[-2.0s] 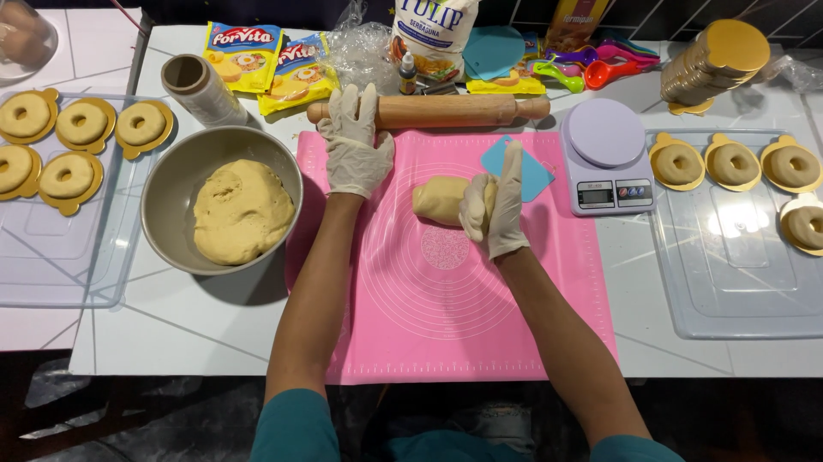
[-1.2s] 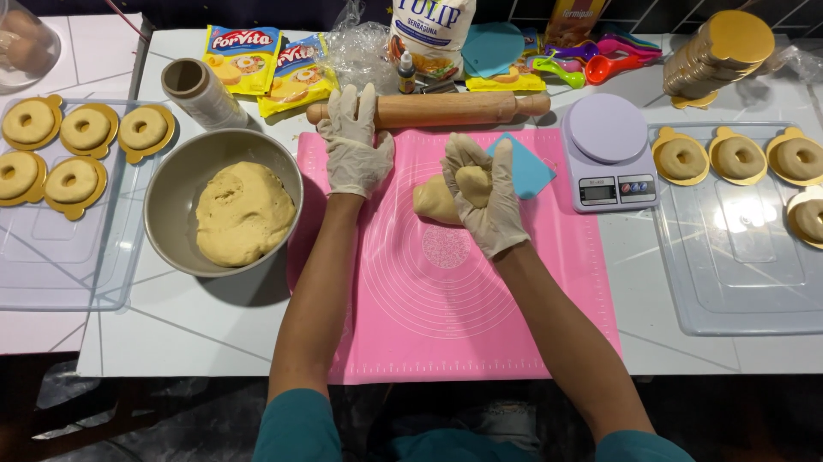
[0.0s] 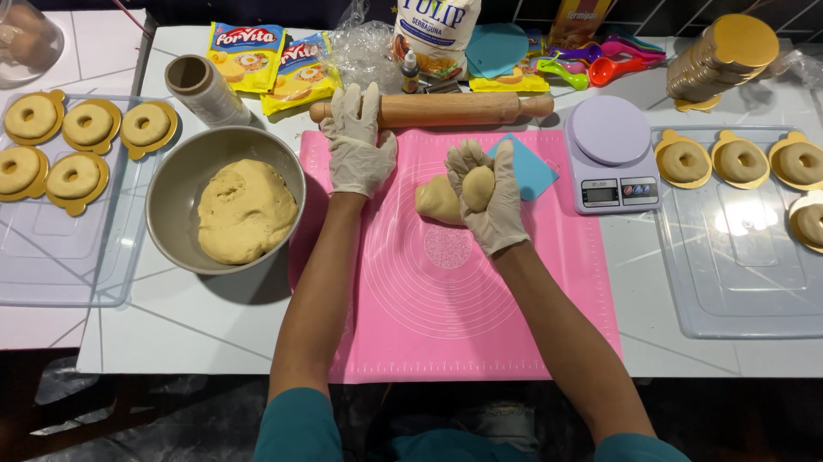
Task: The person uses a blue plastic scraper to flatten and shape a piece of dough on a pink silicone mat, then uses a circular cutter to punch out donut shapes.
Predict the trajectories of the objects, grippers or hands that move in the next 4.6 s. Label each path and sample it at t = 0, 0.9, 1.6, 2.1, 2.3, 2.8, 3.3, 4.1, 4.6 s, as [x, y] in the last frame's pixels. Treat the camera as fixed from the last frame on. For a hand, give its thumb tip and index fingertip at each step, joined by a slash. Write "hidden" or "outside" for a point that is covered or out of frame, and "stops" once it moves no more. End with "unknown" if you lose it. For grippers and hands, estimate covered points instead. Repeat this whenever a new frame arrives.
small dough ball: [478, 187] [484, 168] [495, 206] [483, 161] [476, 188] [495, 205] [475, 156] [486, 199] [477, 177]
right hand: [509, 144]/[472, 148] [507, 139]/[456, 143] [529, 145]/[507, 205] [511, 136]/[460, 131] [513, 139]/[475, 137] [519, 155]/[491, 209] [507, 142]/[476, 131] [514, 151]/[482, 204] [498, 148]/[461, 140]

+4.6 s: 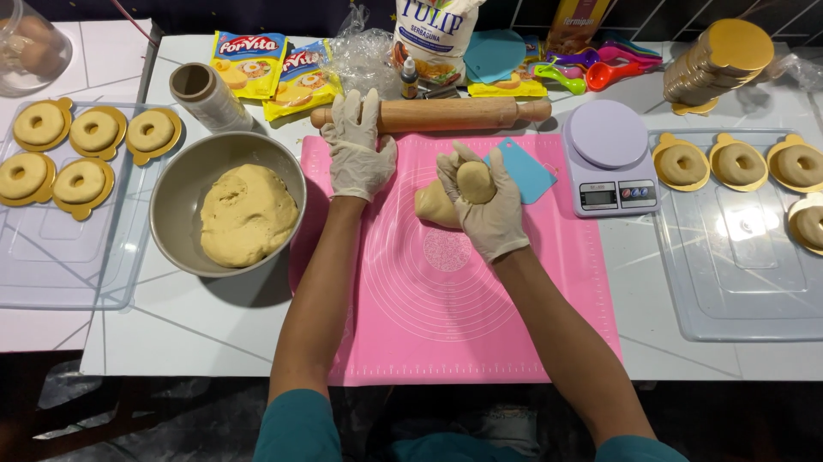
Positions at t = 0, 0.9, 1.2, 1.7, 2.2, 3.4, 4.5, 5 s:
small dough ball: [475, 181] [467, 176] [478, 190] [481, 178] [473, 173] [483, 191] [470, 183] [482, 200]
right hand: [496, 152]/[458, 144] [489, 152]/[456, 146] [503, 152]/[472, 150] [507, 153]/[466, 147] [492, 156]/[459, 146] [505, 157]/[468, 153] [491, 157]/[470, 144] [499, 160]/[484, 169]

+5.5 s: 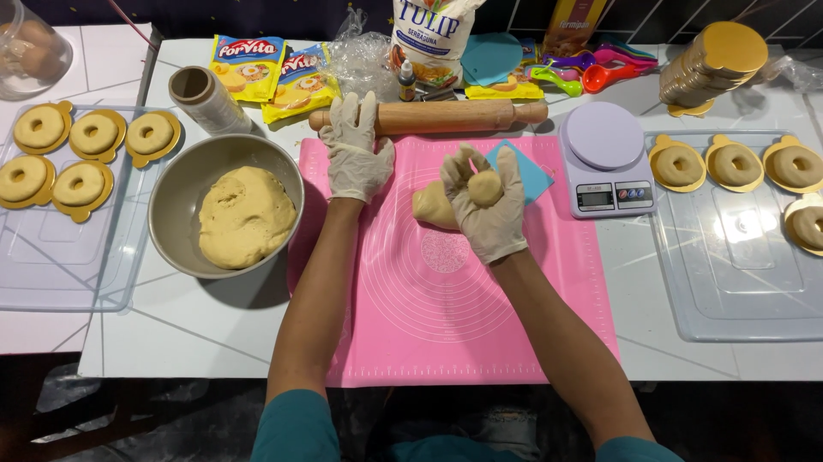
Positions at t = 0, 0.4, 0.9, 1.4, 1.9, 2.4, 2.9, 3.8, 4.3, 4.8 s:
small dough ball: [485, 187] [465, 175] [474, 178] [491, 203] [475, 187] [486, 213] [456, 167] [486, 211] [457, 164] [474, 186]
right hand: [506, 150]/[469, 146] [485, 153]/[460, 140] [493, 155]/[459, 146] [518, 161]/[486, 197] [501, 151]/[461, 142] [523, 167]/[492, 213] [473, 161]/[461, 155] [523, 166]/[476, 213] [470, 157]/[457, 146] [509, 151]/[474, 143]

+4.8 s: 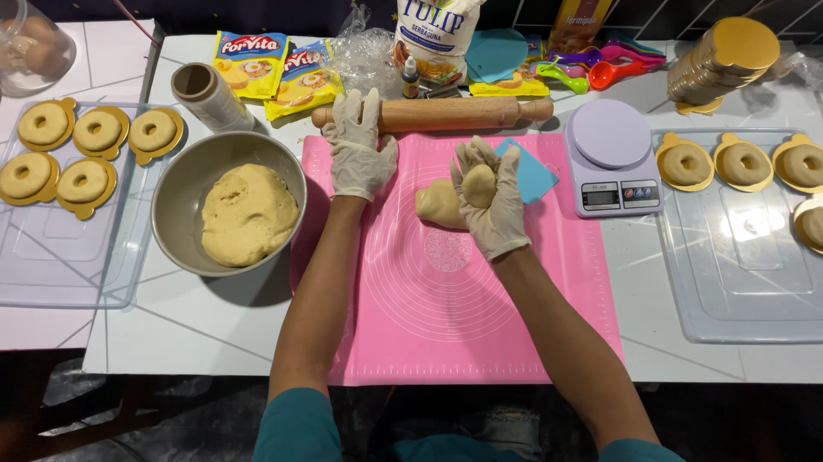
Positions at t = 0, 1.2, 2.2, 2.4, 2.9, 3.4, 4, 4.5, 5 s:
small dough ball: [478, 185] [477, 185] [472, 177] [474, 193] [490, 209] [484, 177] [481, 190] [493, 206] [481, 166]
right hand: [514, 149]/[479, 140] [504, 151]/[471, 139] [506, 148]/[450, 144] [496, 151]/[468, 147] [529, 165]/[475, 207] [511, 151]/[468, 141] [517, 151]/[490, 157] [527, 161]/[489, 212] [510, 150]/[467, 138]

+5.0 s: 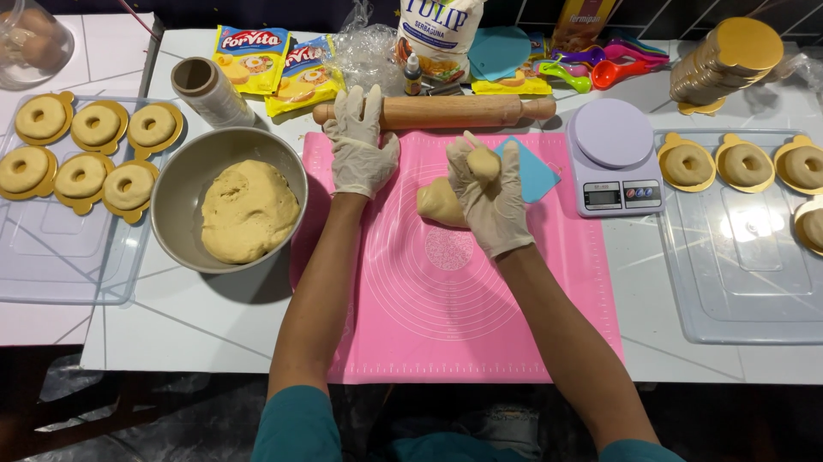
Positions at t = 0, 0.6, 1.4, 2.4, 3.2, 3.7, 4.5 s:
small dough ball: [484, 164] [492, 205] [485, 190] [485, 194] [481, 191] [489, 195] [492, 198]
right hand: [513, 148]/[470, 136] [529, 160]/[486, 207] [512, 146]/[479, 147] [515, 156]/[496, 174] [500, 149]/[474, 154] [527, 154]/[488, 202] [525, 161]/[488, 181]

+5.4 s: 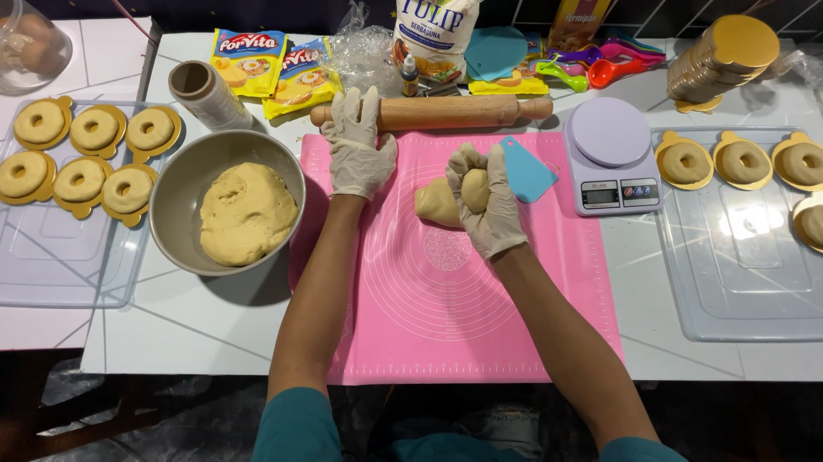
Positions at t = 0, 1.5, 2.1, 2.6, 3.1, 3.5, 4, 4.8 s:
small dough ball: [476, 190] [489, 206] [479, 189] [489, 206] [484, 184] [495, 201] [482, 181] [486, 172]
right hand: [495, 149]/[470, 149] [520, 164]/[483, 214] [500, 149]/[472, 145] [524, 163]/[484, 212] [517, 146]/[479, 137] [537, 157]/[492, 193] [505, 148]/[463, 142] [511, 149]/[479, 135]

